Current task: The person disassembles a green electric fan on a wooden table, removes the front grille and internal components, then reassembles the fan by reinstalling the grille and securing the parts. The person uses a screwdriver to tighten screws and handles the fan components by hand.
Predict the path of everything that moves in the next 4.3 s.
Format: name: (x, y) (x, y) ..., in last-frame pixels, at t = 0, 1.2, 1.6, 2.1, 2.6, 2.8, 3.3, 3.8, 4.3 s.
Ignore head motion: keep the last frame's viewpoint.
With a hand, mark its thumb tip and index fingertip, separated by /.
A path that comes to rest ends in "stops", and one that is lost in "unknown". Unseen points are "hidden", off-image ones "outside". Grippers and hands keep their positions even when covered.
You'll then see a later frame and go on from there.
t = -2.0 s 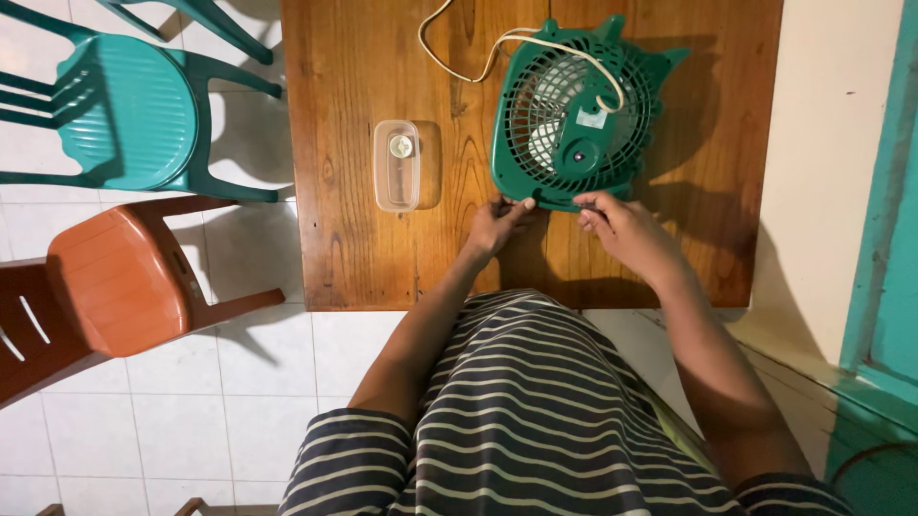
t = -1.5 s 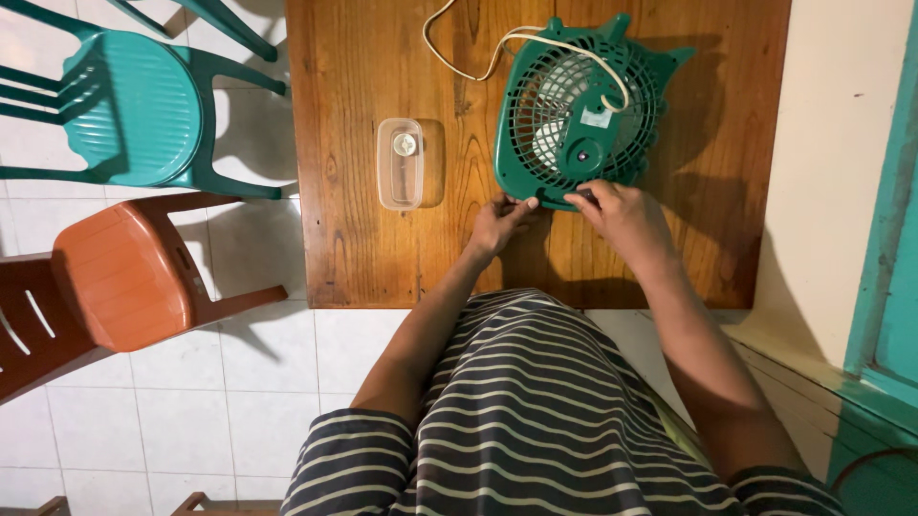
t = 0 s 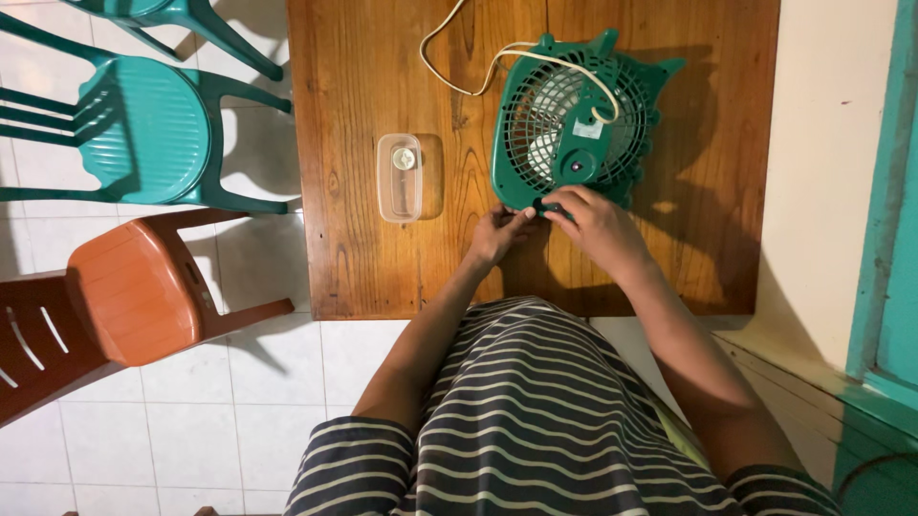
green electric fan: (577, 128) (578, 128) (580, 128) (582, 128) (584, 125) (584, 122) (588, 123) stops
small screwdriver: (554, 208) (572, 206) (552, 210) (553, 207) (569, 208) (567, 206) (563, 199) hidden hidden
right hand: (548, 217)/(554, 202) (561, 211)/(569, 198) (540, 216)/(551, 200) (548, 213)/(549, 193) (557, 213)/(567, 201) (548, 213)/(554, 202) (555, 204)/(570, 192) (580, 205)/(581, 187) (554, 205)/(579, 203)

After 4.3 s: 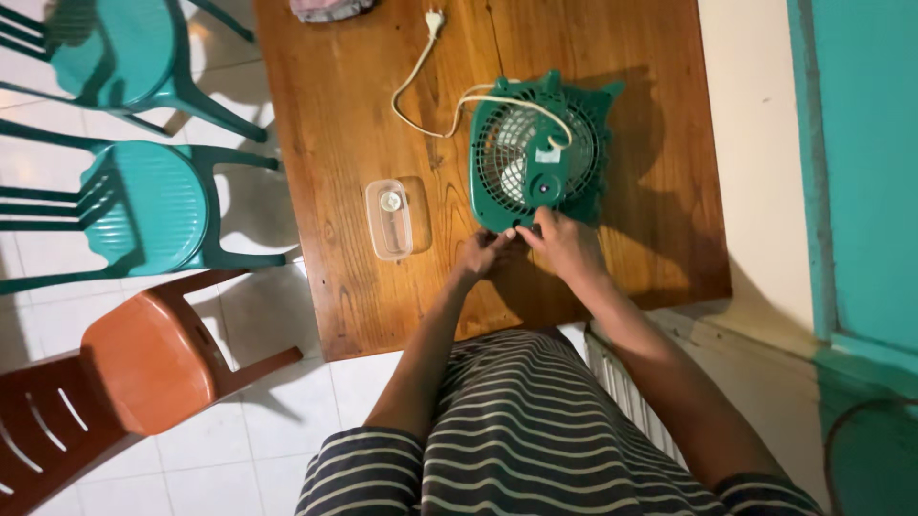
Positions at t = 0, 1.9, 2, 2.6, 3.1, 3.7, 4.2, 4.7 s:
green electric fan: (541, 155) (500, 227) (500, 227) (538, 172) (538, 196) (509, 109) (501, 146) (502, 183)
small screwdriver: hidden hidden (575, 282) (612, 206) (638, 205) (605, 123) (602, 150) (600, 174)
left hand: (511, 235)/(507, 236) outside (544, 13)/outside (527, 232)/(476, 177) (510, 253)/(479, 198) (471, 125)/(438, 89) (456, 146)/(422, 104) (449, 154)/(422, 134)
right hand: (521, 233)/(544, 228) (553, 283)/(568, 279) (559, 283)/(578, 284) (591, 209)/(606, 187) (614, 202)/(623, 206) (584, 126)/(592, 112) (574, 154)/(600, 117) (571, 178)/(586, 156)

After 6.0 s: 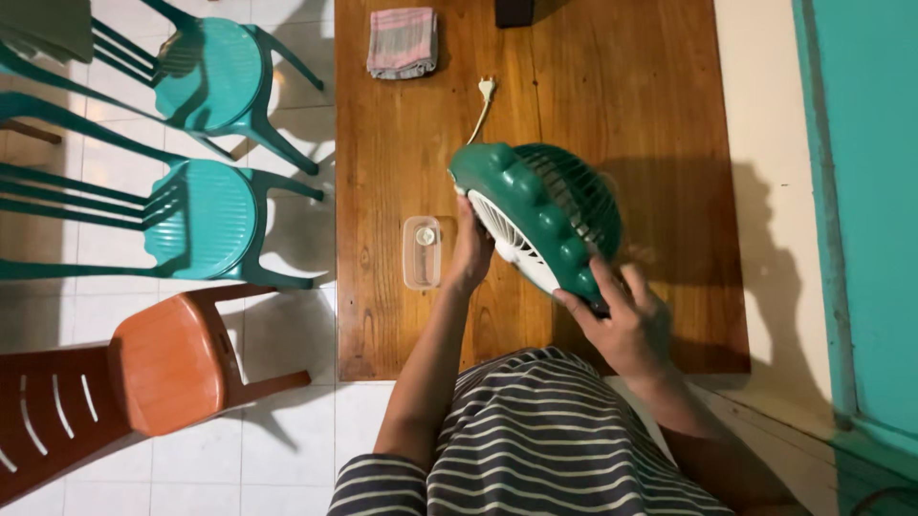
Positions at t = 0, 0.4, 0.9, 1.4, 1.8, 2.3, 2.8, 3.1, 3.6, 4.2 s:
green electric fan: (538, 222) (539, 213) (587, 175) (606, 195) (542, 208) (536, 223) stops
left hand: (458, 199)/(486, 181) (444, 187)/(480, 167) (532, 230)/(503, 161) (573, 239)/(540, 167) (488, 219)/(465, 192) (478, 236)/(464, 213) stops
right hand: (562, 293)/(595, 247) (555, 309)/(585, 268) (654, 224)/(646, 236) (663, 235)/(632, 222) (601, 225)/(606, 240) (564, 251)/(569, 219) (553, 270)/(560, 251) (576, 245)/(566, 218) (581, 228)/(571, 207) (567, 271)/(559, 260)

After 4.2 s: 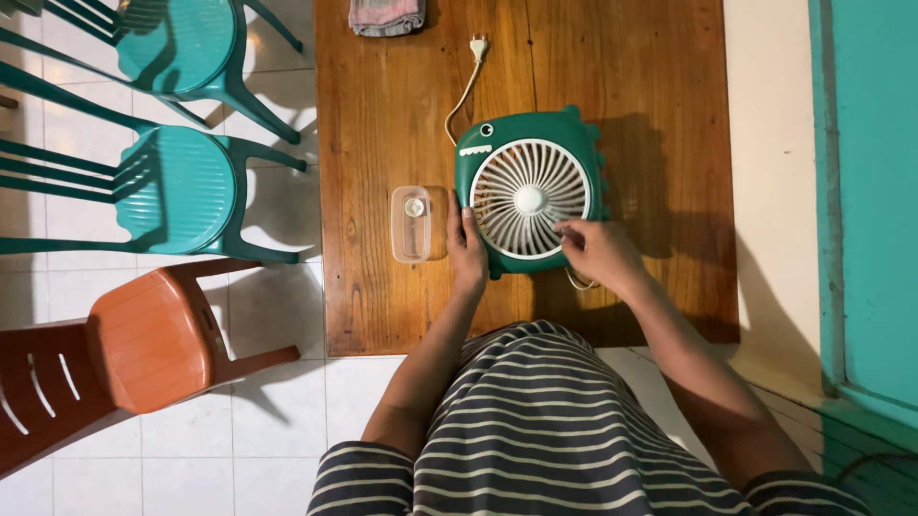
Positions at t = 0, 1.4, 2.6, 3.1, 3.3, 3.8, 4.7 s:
left hand: (468, 209)/(453, 189) (538, 177)/(538, 157) (533, 187)/(538, 162) (522, 199)/(523, 173) (525, 204)/(523, 172) (511, 208)/(509, 176) (501, 210)/(491, 182)
right hand: (565, 243)/(557, 231) (582, 233)/(598, 214) (583, 232)/(601, 211) (593, 219)/(620, 188) (570, 167)/(584, 123) (556, 156)/(555, 126) (546, 160)/(546, 129)

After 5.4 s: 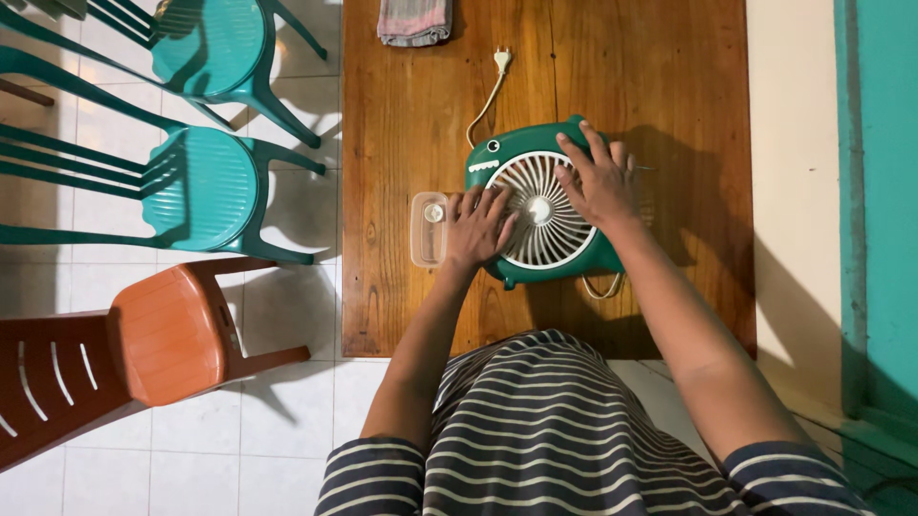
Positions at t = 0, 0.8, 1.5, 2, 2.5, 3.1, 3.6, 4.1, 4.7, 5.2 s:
green electric fan: (541, 204) (544, 205) (545, 204) (545, 206) (546, 205) (560, 179) (551, 219) (549, 201) stops
small screwdriver: (640, 168) (643, 173) (644, 176) (641, 174) (629, 196) (652, 230) (672, 258) (661, 234) (630, 254) (668, 229)
left hand: (516, 217)/(509, 187) (520, 215)/(522, 183) (512, 210)/(507, 189) (518, 216)/(519, 185) (493, 189)/(471, 176) (482, 200)/(480, 166) (496, 260)/(471, 233) (502, 249)/(475, 219) (502, 268)/(484, 234) (487, 242)/(462, 216)
right hand: (559, 170)/(561, 138) (565, 173)/(566, 140) (569, 171)/(570, 141) (566, 174)/(567, 142) (610, 191)/(613, 194) (614, 231)/(628, 198) (626, 259)/(615, 239) (620, 238)/(614, 215) (609, 251)/(628, 229) (640, 223)/(645, 216)

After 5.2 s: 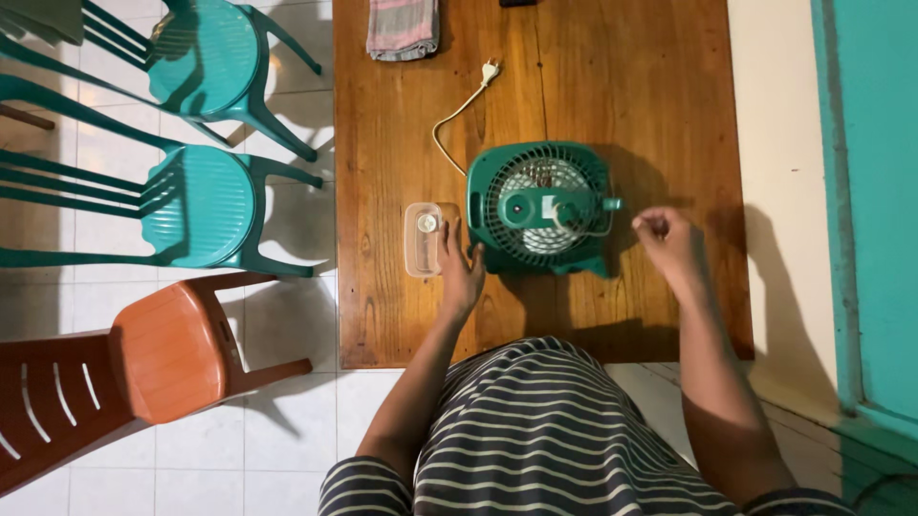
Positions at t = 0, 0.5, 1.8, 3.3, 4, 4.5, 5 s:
small screwdriver: (658, 229) (628, 238) (633, 253) (557, 262) (578, 214) hidden hidden
round white knob: (427, 222) (427, 222) (428, 225) (492, 241) (497, 221) (457, 194) (388, 255)
left hand: (480, 246)/(455, 220) (491, 248)/(462, 226) (432, 238)/(423, 215) (503, 234)/(515, 223) (511, 224)/(510, 191) (458, 203)/(450, 182) (395, 258)/(389, 245)
right hand: (631, 224)/(636, 217) (607, 232)/(601, 225) (615, 248)/(615, 235) (532, 269)/(535, 234) (578, 222)/(572, 215) (533, 206)/(530, 184) (435, 257)/(439, 234)

